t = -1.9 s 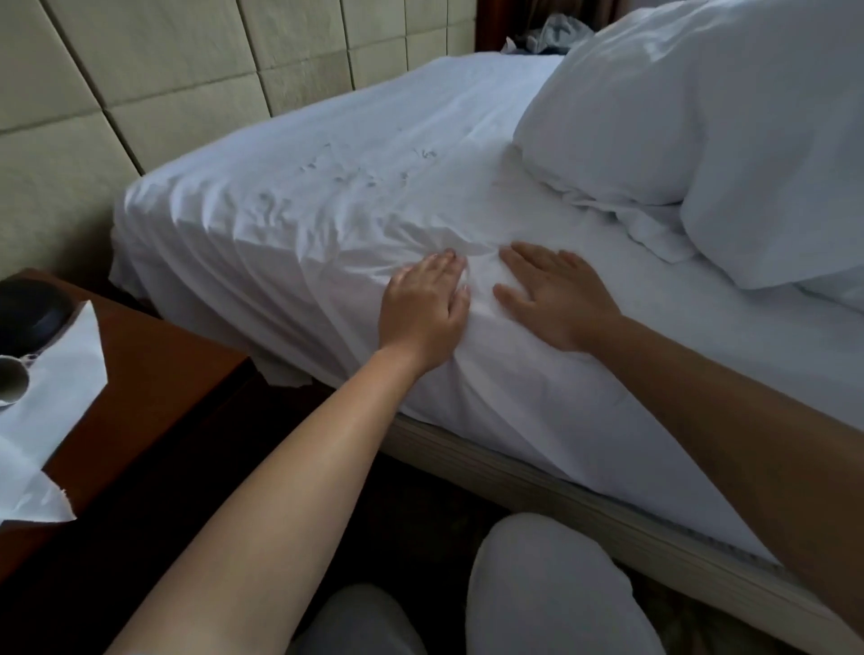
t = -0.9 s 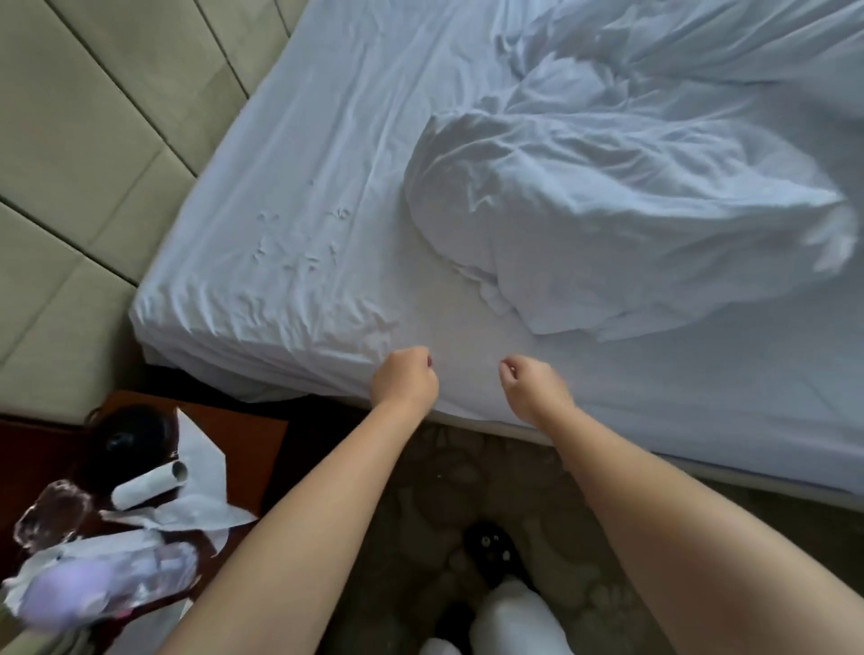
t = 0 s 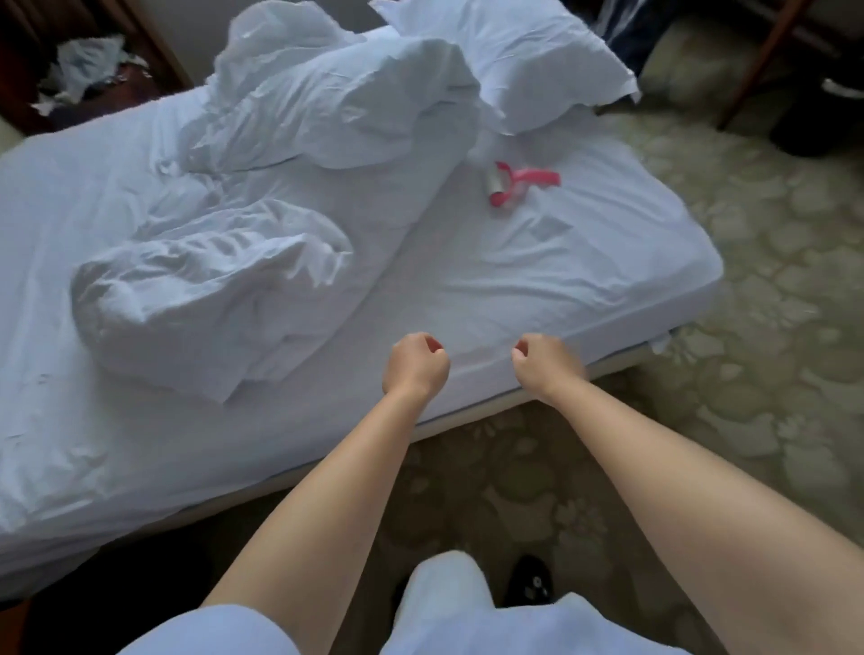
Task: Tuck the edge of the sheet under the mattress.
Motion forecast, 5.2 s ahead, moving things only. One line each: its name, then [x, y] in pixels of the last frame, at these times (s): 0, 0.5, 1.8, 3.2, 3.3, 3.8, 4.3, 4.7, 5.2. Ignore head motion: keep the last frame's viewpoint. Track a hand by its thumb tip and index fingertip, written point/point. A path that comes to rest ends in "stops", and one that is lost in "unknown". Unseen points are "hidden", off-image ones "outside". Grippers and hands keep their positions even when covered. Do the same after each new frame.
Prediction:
white bed sheet: [391, 311] [391, 311] [391, 311] [391, 311] [391, 311] [391, 311] [561, 187] [560, 201] [565, 200]
left hand: [438, 346]/[446, 349] [574, 241]/[581, 249] [684, 98]/[686, 105] [626, 53]/[619, 62] [629, 66]/[619, 76] [596, 172]/[581, 174] [587, 200]/[573, 195] [594, 216]/[583, 214] [591, 218]/[579, 212]
right hand: [525, 342]/[525, 355] [670, 238]/[665, 252] [727, 68]/[719, 82] [617, 34]/[623, 34] [618, 48]/[623, 48] [588, 161]/[579, 169] [577, 190]/[568, 189] [572, 203]/[566, 203] [579, 204]/[577, 208]

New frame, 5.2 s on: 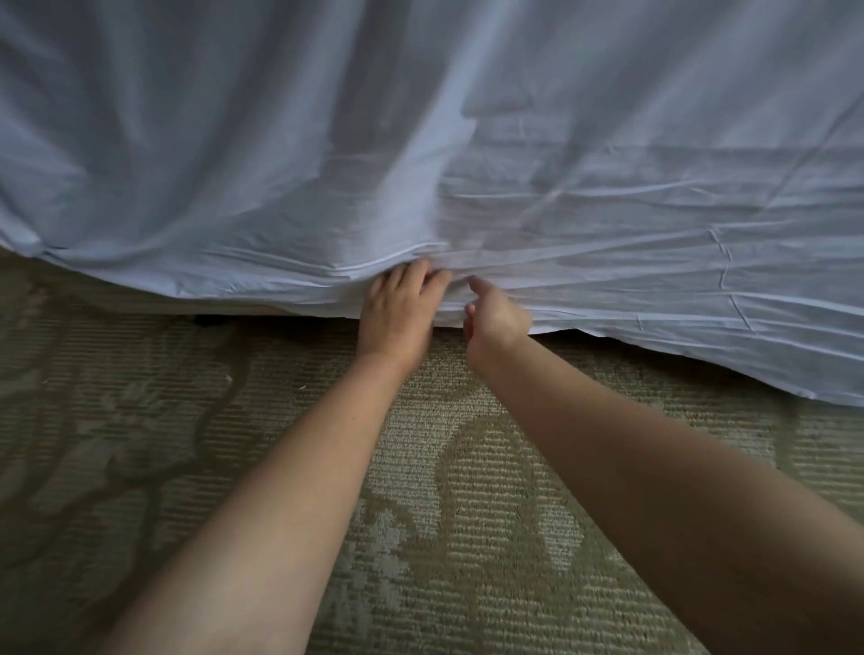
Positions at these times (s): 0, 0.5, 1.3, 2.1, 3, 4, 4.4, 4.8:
white bed sheet: [445, 182] [436, 143] [450, 108] [469, 132] [452, 82] [459, 89] [466, 81] [470, 78]
left hand: [416, 316]/[437, 275] [419, 294]/[423, 271] [396, 242]/[403, 245] [425, 219]/[434, 231] [447, 197]/[418, 113] [433, 191]/[422, 96] [434, 202]/[416, 112] [418, 208]/[408, 108]
right hand: [465, 285]/[467, 296] [489, 251]/[477, 252] [520, 228]/[514, 206] [510, 198]/[508, 212] [502, 166]/[501, 90] [470, 184]/[508, 111] [481, 198]/[499, 124] [520, 222]/[501, 145]

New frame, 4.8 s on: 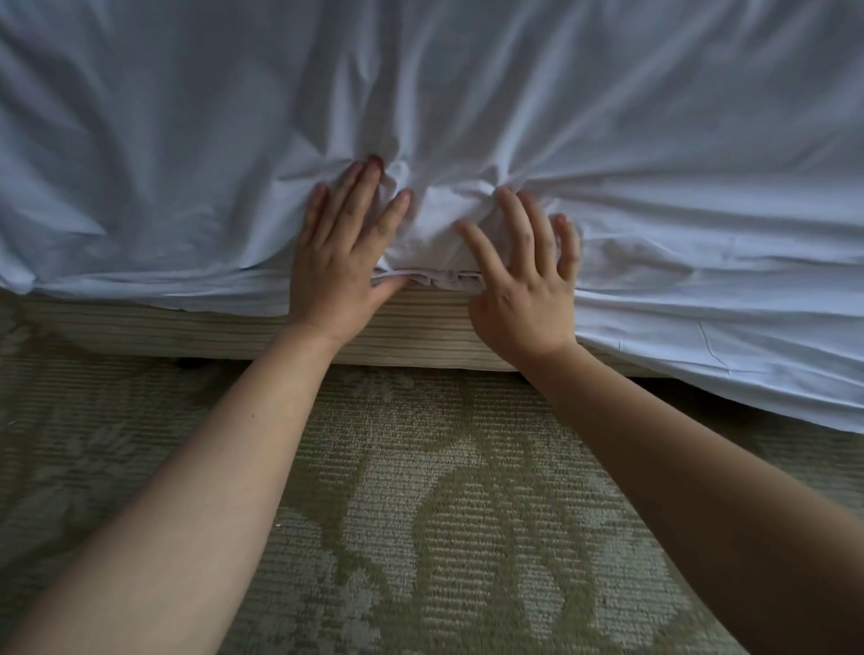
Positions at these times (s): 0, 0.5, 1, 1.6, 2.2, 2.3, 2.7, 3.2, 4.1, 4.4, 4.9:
white bed sheet: [452, 155] [454, 165] [446, 158] [442, 160] [319, 172] [328, 145] [330, 122] [256, 68] [253, 89] [235, 99] [222, 97]
left hand: [402, 265]/[395, 180] [417, 247]/[405, 174] [415, 257]/[397, 182] [404, 254]/[394, 181] [284, 285]/[253, 187] [308, 276]/[280, 171] [318, 268]/[291, 152] [259, 262]/[189, 130] [261, 279]/[216, 171] [225, 250]/[164, 153] [225, 266]/[160, 161]
right hand: [495, 280]/[477, 214] [502, 243]/[503, 187] [472, 263]/[488, 195] [469, 233]/[480, 184] [374, 253]/[389, 200] [369, 238]/[369, 181] [375, 219]/[356, 142] [311, 270]/[260, 152] [280, 258]/[280, 172] [273, 234]/[261, 154] [283, 238]/[256, 153]

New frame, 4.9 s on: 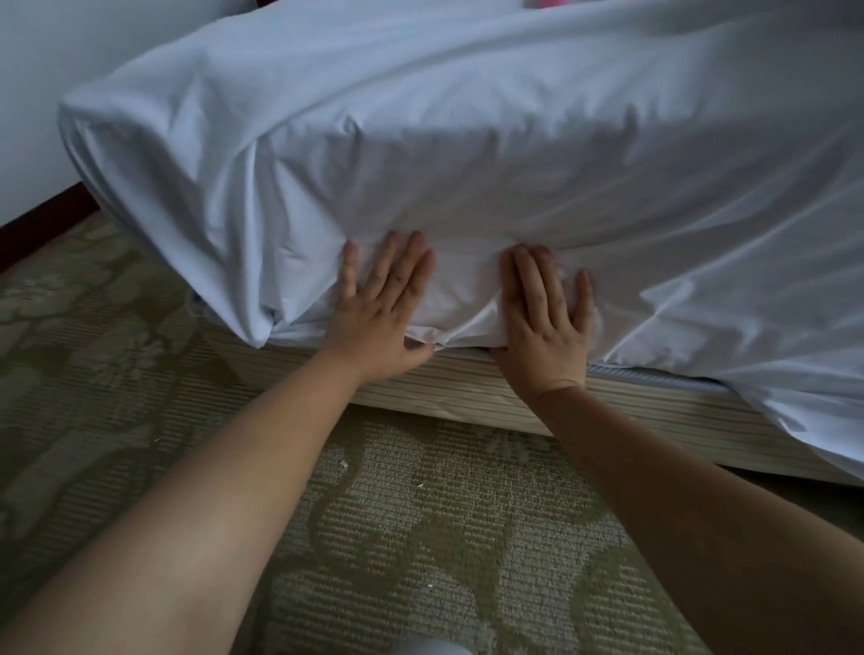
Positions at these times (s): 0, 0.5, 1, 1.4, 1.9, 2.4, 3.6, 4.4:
white bed sheet: [486, 189] [471, 190] [460, 189] [458, 189] [451, 195] [451, 192] [433, 187] [424, 186]
left hand: [440, 337]/[428, 248] [390, 321]/[401, 241] [408, 315]/[407, 238] [384, 334]/[390, 260] [383, 341]/[390, 260] [371, 310]/[386, 258] [344, 322]/[337, 252] [327, 302]/[348, 252]
right hand: [496, 314]/[520, 248] [433, 312]/[448, 258] [438, 315]/[429, 259] [417, 325]/[423, 270] [426, 298]/[417, 258] [422, 314]/[408, 266] [402, 307]/[402, 271] [382, 304]/[380, 271]

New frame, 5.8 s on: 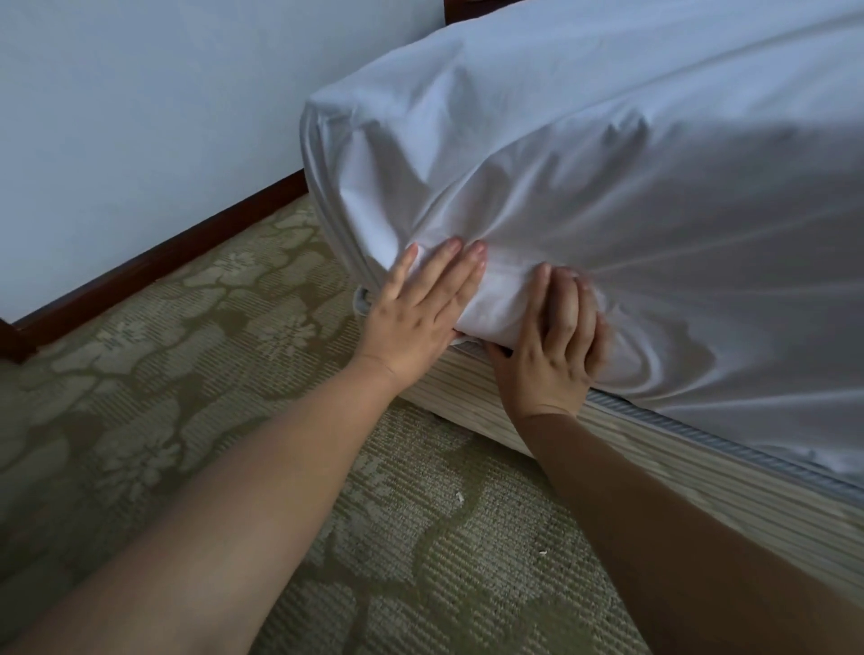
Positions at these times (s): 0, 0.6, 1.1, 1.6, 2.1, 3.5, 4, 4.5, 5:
white bed sheet: [607, 209] [629, 211] [711, 214] [742, 219] [760, 219] outside outside outside outside
left hand: [462, 321]/[479, 254] [465, 299]/[495, 249] [570, 335]/[611, 286] [573, 357]/[618, 301] [612, 452]/[680, 365] outside outside outside outside
right hand: [491, 320]/[557, 263] [518, 337]/[534, 272] [671, 384]/[704, 307] [719, 415]/[750, 308] [765, 401]/[731, 311] outside outside outside outside

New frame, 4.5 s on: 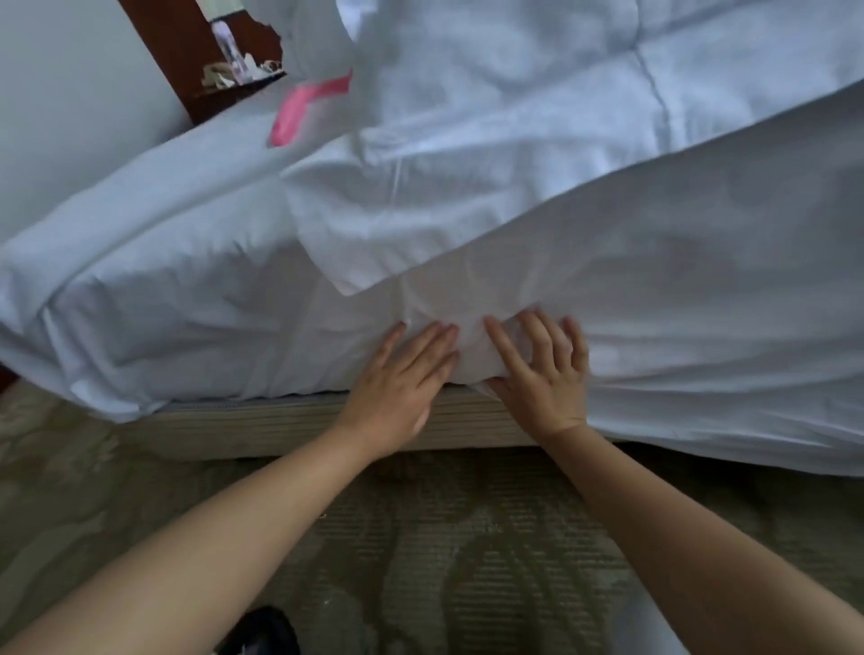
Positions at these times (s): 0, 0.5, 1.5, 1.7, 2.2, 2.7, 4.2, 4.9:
white bed sheet: [452, 297] [465, 293] [514, 279] [513, 280] [533, 276] [527, 275] [561, 275] [587, 262]
left hand: [415, 393]/[446, 347] [378, 368]/[425, 322] [464, 379]/[497, 317] [466, 376]/[505, 313] [486, 380]/[513, 310] [507, 356]/[528, 305] [509, 363]/[548, 312] [539, 361]/[575, 297]
right hand: [482, 352]/[491, 308] [510, 359]/[501, 310] [512, 335]/[520, 315] [502, 349]/[523, 318] [529, 368]/[527, 322] [540, 347]/[547, 308] [566, 366]/[571, 307] [636, 333]/[639, 284]

